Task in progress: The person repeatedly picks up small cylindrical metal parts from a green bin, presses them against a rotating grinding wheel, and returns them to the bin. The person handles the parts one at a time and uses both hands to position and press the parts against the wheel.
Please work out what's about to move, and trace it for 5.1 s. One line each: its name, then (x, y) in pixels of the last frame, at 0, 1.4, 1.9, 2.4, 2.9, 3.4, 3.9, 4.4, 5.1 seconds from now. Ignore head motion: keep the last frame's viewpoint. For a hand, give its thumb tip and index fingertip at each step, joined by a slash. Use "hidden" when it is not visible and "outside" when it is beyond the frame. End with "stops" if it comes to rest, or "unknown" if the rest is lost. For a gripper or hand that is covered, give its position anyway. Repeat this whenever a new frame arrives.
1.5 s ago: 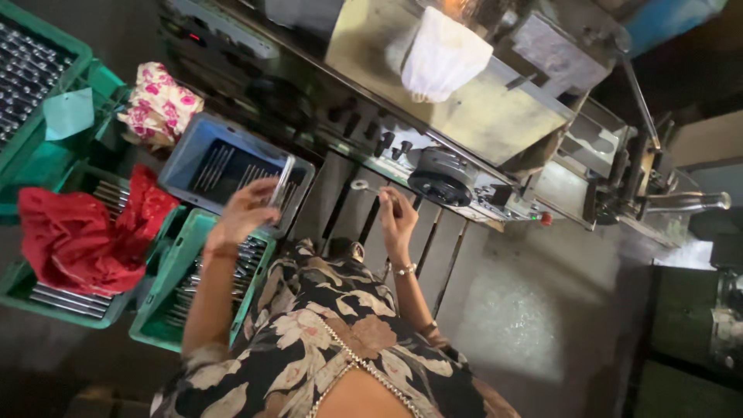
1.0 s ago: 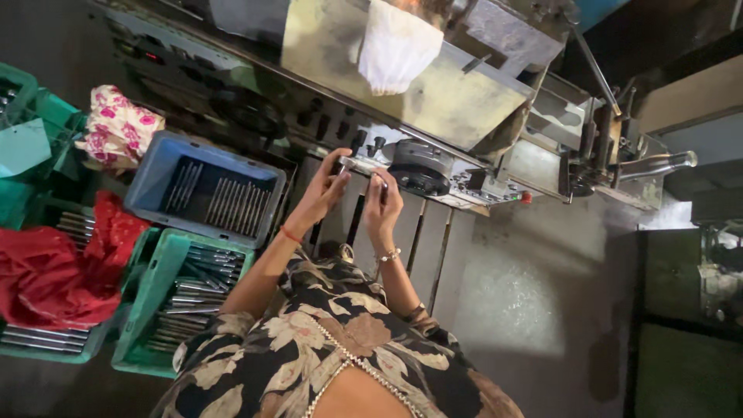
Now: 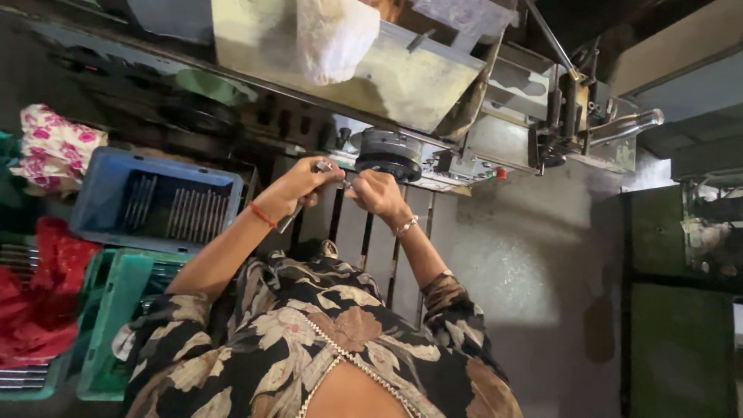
steel shaft: (300, 203) (381, 155) (370, 100) (382, 59) outside outside outside outside outside
ring-shaped metal drive clamp: (329, 170) (402, 140) (390, 83) (392, 50) hidden hidden hidden hidden outside
long metal tailstock lever: (551, 38) (551, 38) (551, 38) (551, 38) (541, 28) (534, 32) stops
left hand: (341, 172)/(335, 174) (416, 138)/(411, 140) (404, 75)/(398, 77) (408, 39)/(401, 41) outside outside outside outside outside
right hand: (344, 190)/(359, 187) (419, 170)/(424, 169) (414, 107)/(406, 109) (415, 72)/(417, 69) (587, 21)/(586, 36) (571, 39)/(562, 64) (572, 44)/(562, 64) (572, 45)/(565, 68) (576, 36)/(565, 54)

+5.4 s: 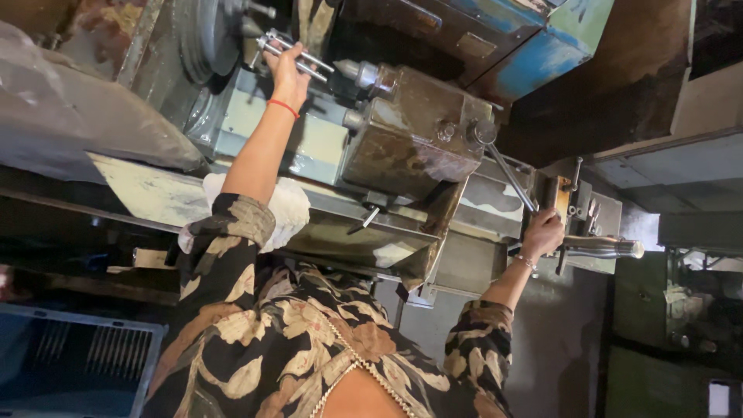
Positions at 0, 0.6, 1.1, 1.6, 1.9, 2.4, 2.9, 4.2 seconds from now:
steel shaft: (295, 64) (293, 60) (292, 69) (249, 179) (166, 263) (184, 293) (281, 338) (141, 377)
ring-shaped metal drive clamp: (261, 48) (257, 50) (261, 46) (247, 170) (162, 262) (179, 297) (285, 347) (162, 402)
long metal tailstock lever: (512, 179) (510, 184) (522, 196) stops
left hand: (302, 33)/(277, 23) (298, 27)/(268, 18) (291, 22)/(277, 25) (279, 186)/(260, 200) (191, 260)/(187, 266) (205, 294)/(206, 298) (305, 344)/(287, 357) (142, 389)/(142, 381)
right hand: (555, 200)/(542, 210) (544, 211)/(540, 215) (526, 261)/(518, 269) (427, 306)/(421, 305) (427, 311)/(423, 310) (331, 301)/(322, 305) (330, 340)/(318, 343) (199, 410)/(198, 395)

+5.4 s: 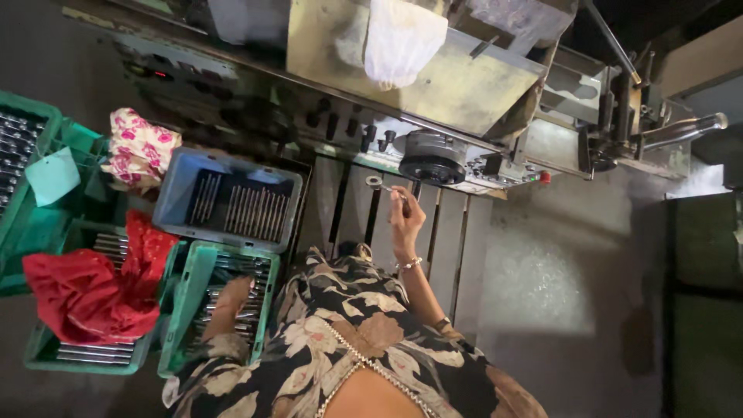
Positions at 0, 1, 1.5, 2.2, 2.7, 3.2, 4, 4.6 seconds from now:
steel shaft: hidden (283, 190) (394, 172) (454, 166) (453, 143) (430, 80) (435, 39) outside
ring-shaped metal drive clamp: (377, 182) (371, 175) (407, 158) (459, 152) (461, 130) (445, 67) (448, 26) hidden
long metal tailstock lever: (613, 44) (613, 44) (613, 44) (613, 44) (613, 44) (613, 44) (613, 44) (602, 14)
left hand: (257, 278)/(261, 272) (277, 210)/(280, 197) (398, 171)/(397, 151) (475, 158)/(464, 152) (478, 135)/(468, 133) (453, 81)/(450, 82) (457, 43)/(449, 43) outside
right hand: (393, 194)/(391, 189) (391, 186)/(388, 181) (430, 175)/(425, 167) (481, 166)/(470, 178) (476, 151)/(473, 148) (453, 105)/(446, 117) (461, 69)/(463, 85) (630, 17)/(638, 30)

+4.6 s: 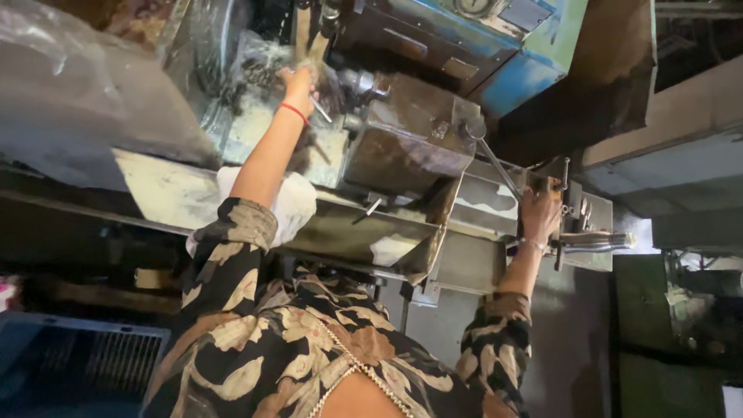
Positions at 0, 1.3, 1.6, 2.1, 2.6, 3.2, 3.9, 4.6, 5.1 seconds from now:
steel shaft: hidden hidden (302, 60) (312, 73) (316, 63) (293, 64) (278, 90) (83, 303) (298, 251)
steel shaft: (317, 108) (315, 107) (313, 100) (322, 90) (331, 66) (309, 61) stops
ring-shaped metal drive clamp: hidden hidden (278, 46) (291, 46) (291, 40) (266, 53) (258, 53) (121, 279) (302, 257)
ring-shaped metal drive clamp: hidden hidden hidden hidden (306, 42) (279, 47) (270, 48) (270, 48) hidden
long metal tailstock lever: (500, 170) (500, 169) (501, 175) (503, 169) (502, 168) (498, 172) (514, 196) stops
left hand: (316, 50)/(292, 49) (307, 46)/(301, 53) (305, 45)/(302, 44) (324, 45)/(312, 40) (327, 43)/(308, 29) (304, 39)/(276, 30) (291, 65)/(281, 87) (138, 277)/(104, 279) (321, 248)/(304, 262)
right hand: (527, 177)/(537, 186) (538, 185)/(533, 204) (534, 188)/(529, 207) (542, 182)/(538, 202) (543, 182)/(540, 201) (530, 192)/(525, 210) (430, 294)/(423, 296) (411, 281)/(407, 281) (330, 268)/(321, 279)

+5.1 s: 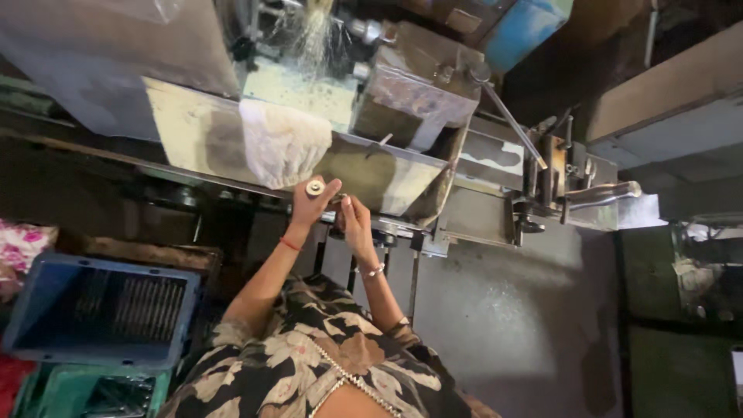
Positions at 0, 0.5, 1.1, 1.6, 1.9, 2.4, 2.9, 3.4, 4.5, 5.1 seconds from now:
steel shaft: (315, 189) (308, 222) (220, 263) (187, 310) (171, 314) stops
steel shaft: hidden hidden hidden hidden hidden hidden outside (131, 335) (195, 328) (228, 323)
ring-shaped metal drive clamp: (320, 188) (316, 225) (199, 260) (199, 265) (236, 288) (234, 307) (222, 316) (193, 316) (212, 290) (238, 317)
left hand: (337, 181)/(322, 196) (331, 210)/(312, 227) (207, 240)/(215, 255) (180, 310)/(176, 312) (168, 316)/(170, 306) (130, 414)/(134, 400) (88, 403)/(89, 400) (143, 337)/(154, 339) (226, 292)/(219, 292) (261, 316)/(247, 312)
right hand: (347, 198)/(338, 211) (351, 212)/(334, 215) (223, 255)/(225, 243) (228, 265)/(231, 257) (257, 290)/(260, 283) (256, 305)/(259, 299) (246, 315)/(249, 307) (221, 314)/(222, 305) (253, 293)/(260, 290) (266, 332)/(282, 314)

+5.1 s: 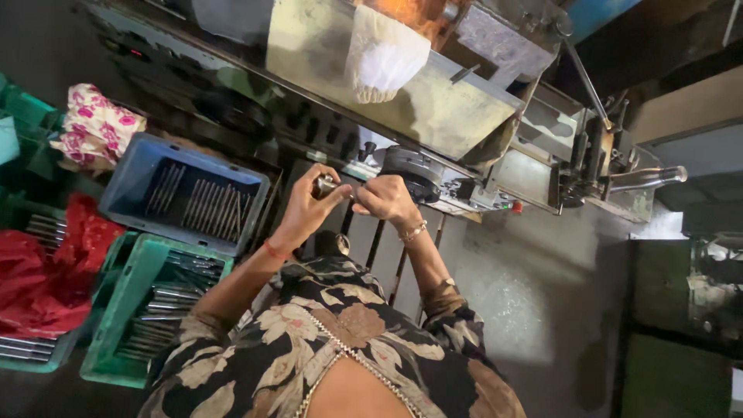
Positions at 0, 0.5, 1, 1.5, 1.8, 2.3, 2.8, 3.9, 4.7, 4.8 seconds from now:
steel shaft: (322, 189) (345, 194) (408, 189) (435, 161) (378, 153) (284, 105) (410, 22) outside outside outside
ring-shaped metal drive clamp: (331, 186) (367, 171) (432, 157) (448, 144) (386, 117) (269, 77) outside hidden outside outside
long metal tailstock lever: (587, 87) (587, 87) (587, 87) (587, 87) (587, 87) (587, 87) (587, 87) (569, 87) stops
left hand: (351, 189)/(339, 184) (380, 177)/(373, 177) (445, 162)/(436, 164) (461, 150)/(453, 151) (387, 110)/(384, 118) (267, 64)/(262, 73) outside outside outside outside
right hand: (349, 208)/(364, 196) (381, 193)/(391, 190) (454, 198)/(459, 198) (457, 185)/(482, 183) (451, 152)/(472, 165) (471, 114)/(479, 127) (566, 65)/(568, 87) (608, 90)/(597, 115) (619, 87)/(608, 107) (619, 87)/(608, 109)

